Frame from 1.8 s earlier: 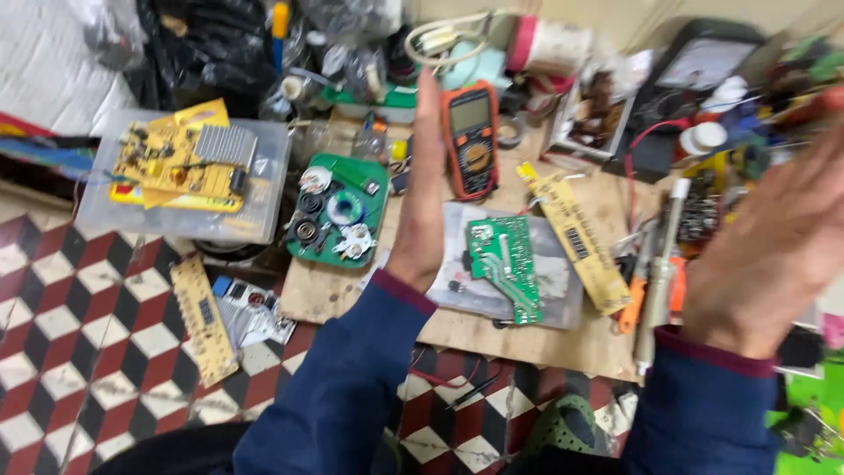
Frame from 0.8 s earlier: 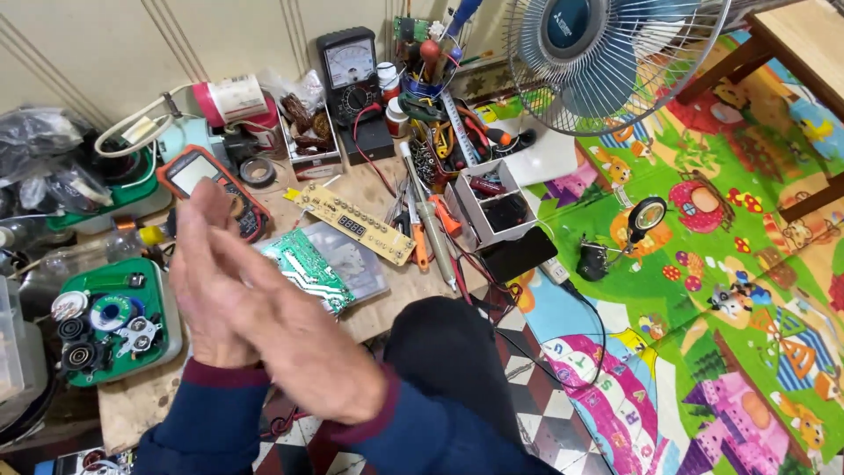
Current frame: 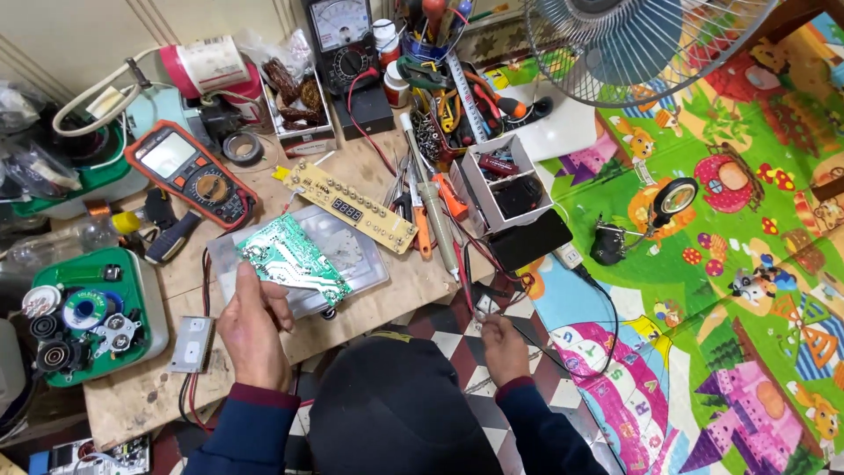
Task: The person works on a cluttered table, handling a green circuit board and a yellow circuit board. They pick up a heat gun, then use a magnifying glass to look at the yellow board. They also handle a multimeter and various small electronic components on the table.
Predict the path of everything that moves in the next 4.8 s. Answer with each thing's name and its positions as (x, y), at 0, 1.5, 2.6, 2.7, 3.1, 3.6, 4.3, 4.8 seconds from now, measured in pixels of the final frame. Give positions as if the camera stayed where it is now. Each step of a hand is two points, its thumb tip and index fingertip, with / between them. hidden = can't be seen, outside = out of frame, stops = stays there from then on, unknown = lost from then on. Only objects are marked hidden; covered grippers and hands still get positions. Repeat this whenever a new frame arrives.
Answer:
left hand: (241, 267)/(284, 293) (218, 351)/(258, 361) outside outside outside outside outside outside
right hand: (485, 330)/(483, 320) (344, 236)/(354, 265) unknown

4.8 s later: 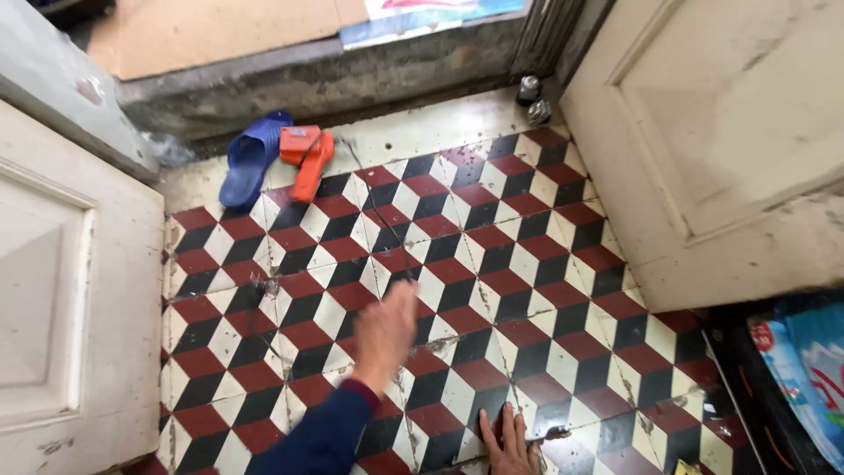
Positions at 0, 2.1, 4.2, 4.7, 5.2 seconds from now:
orange soldering gun with black cord: (305, 149) outside hidden hidden hidden
left hand: (413, 294)/(414, 298) outside unknown
right hand: (479, 455)/(482, 411) outside unknown

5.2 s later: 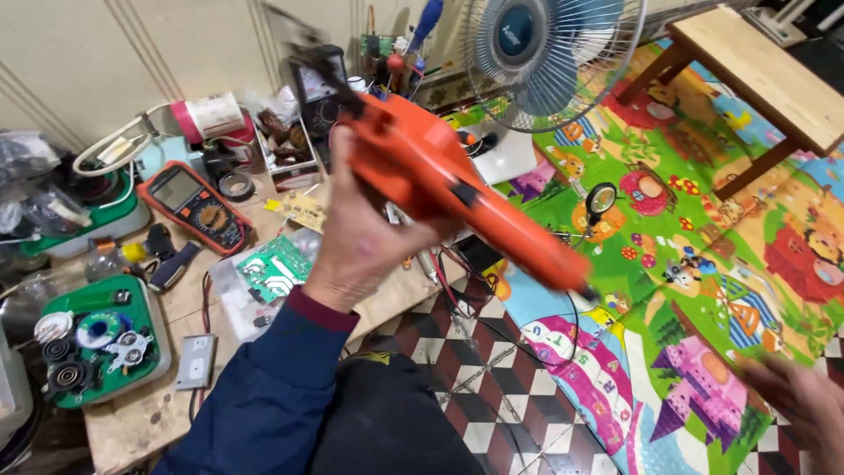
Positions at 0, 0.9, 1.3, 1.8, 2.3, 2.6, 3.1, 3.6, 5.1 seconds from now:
orange soldering gun with black cord: (419, 161) (573, 324) (543, 310) (535, 356) (404, 306) (403, 293) (399, 284) stops
left hand: (461, 225)/(395, 131) (398, 293)/(383, 260) (392, 350)/(385, 332) (387, 360)/(394, 345) (363, 383)/(368, 369) (378, 375)/(380, 369) (397, 290)/(401, 283) (393, 300)/(394, 293) (348, 296)/(352, 292)
right hand: (775, 369)/(730, 340) (556, 337)/(564, 356) (527, 321)/(532, 333) (521, 389)/(524, 394) (410, 344)/(417, 336) (407, 329)/(421, 309) (594, 428)/(598, 428) outside (539, 270)/(543, 270)

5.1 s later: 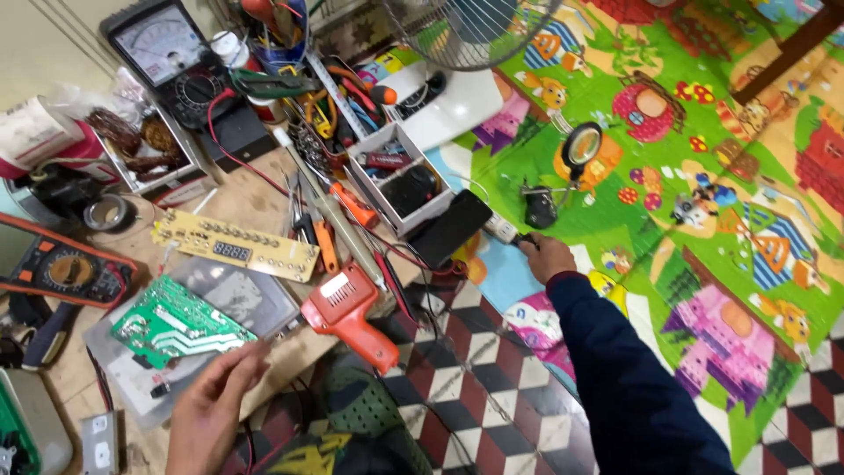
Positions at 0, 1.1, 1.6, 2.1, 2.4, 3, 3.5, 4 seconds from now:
small black electronic component: (160, 391) (160, 391) (160, 391) (160, 391) (160, 391) (147, 383) (133, 393) (82, 436)
left hand: (252, 360)/(263, 345) (254, 353)/(263, 340) outside (81, 421)/(100, 397) (123, 423)/(121, 386) (158, 390)/(141, 382) (138, 394)/(128, 398) (53, 450)/(69, 432)
right hand: (520, 243)/(527, 240) (507, 230)/(518, 228) (496, 269)/(522, 263) (155, 243)/(187, 206) (88, 277)/(113, 245) outside (163, 372)/(172, 366) (94, 423)/(94, 426)

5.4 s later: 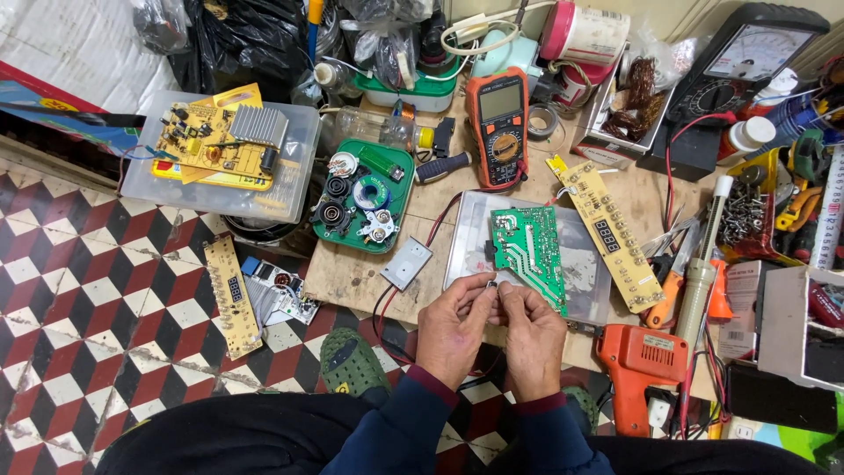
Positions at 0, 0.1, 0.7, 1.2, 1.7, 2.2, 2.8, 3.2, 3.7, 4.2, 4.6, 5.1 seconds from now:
small black electronic component: (492, 284) (491, 283) (486, 282) (482, 276) (486, 278) (487, 279) (483, 277) (483, 278) (482, 277) (481, 278) (482, 278) (475, 274)
left hand: (492, 292)/(495, 279) (491, 292)/(494, 278) (482, 284)/(486, 271) (477, 284)/(480, 271) (481, 288)/(480, 271) (480, 286)/(481, 270) (475, 284)/(479, 270) (473, 284)/(480, 269) (475, 289)/(480, 261) (473, 289)/(479, 261) (473, 289)/(479, 261) (466, 275)/(469, 262)
right hand: (505, 285)/(495, 298) (505, 285)/(495, 297) (508, 284)/(493, 291) (499, 292)/(495, 289) (497, 292)/(497, 290) (498, 290)/(498, 283) (497, 292)/(496, 282) stops

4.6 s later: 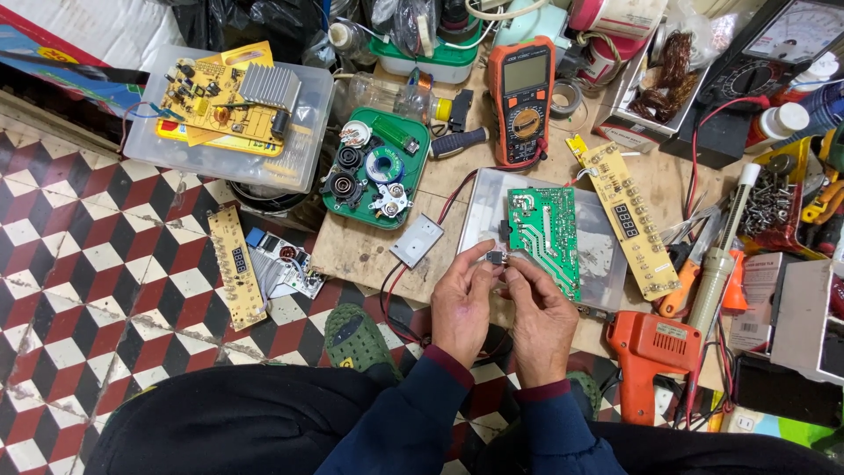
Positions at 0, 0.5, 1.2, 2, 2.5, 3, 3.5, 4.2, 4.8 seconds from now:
green and yellow circuit board: (543, 234) (543, 234) (535, 217) (609, 261) (569, 280) (559, 286) (555, 290) (547, 293) (547, 289)
long yellow display board: (629, 220) (629, 220) (629, 220) (520, 234) (504, 215) (470, 234) stops
small black electronic component: (494, 257) (487, 252) (460, 249) (480, 234) (507, 233) (502, 243) (522, 243) stops
left hand: (487, 268)/(494, 240) (480, 253)/(483, 240) (454, 250)/(454, 238) (477, 237)/(476, 223) (506, 238)/(506, 224) (513, 250)/(511, 227) (520, 253)/(521, 226) stops
right hand: (511, 273)/(513, 260) (515, 268)/(509, 255) (490, 241)/(568, 215) (683, 267)/(639, 223) (635, 286)/(572, 254) (616, 290)/(578, 256) (608, 290)/(569, 252) (601, 281)/(579, 275) (599, 284)/(560, 263)

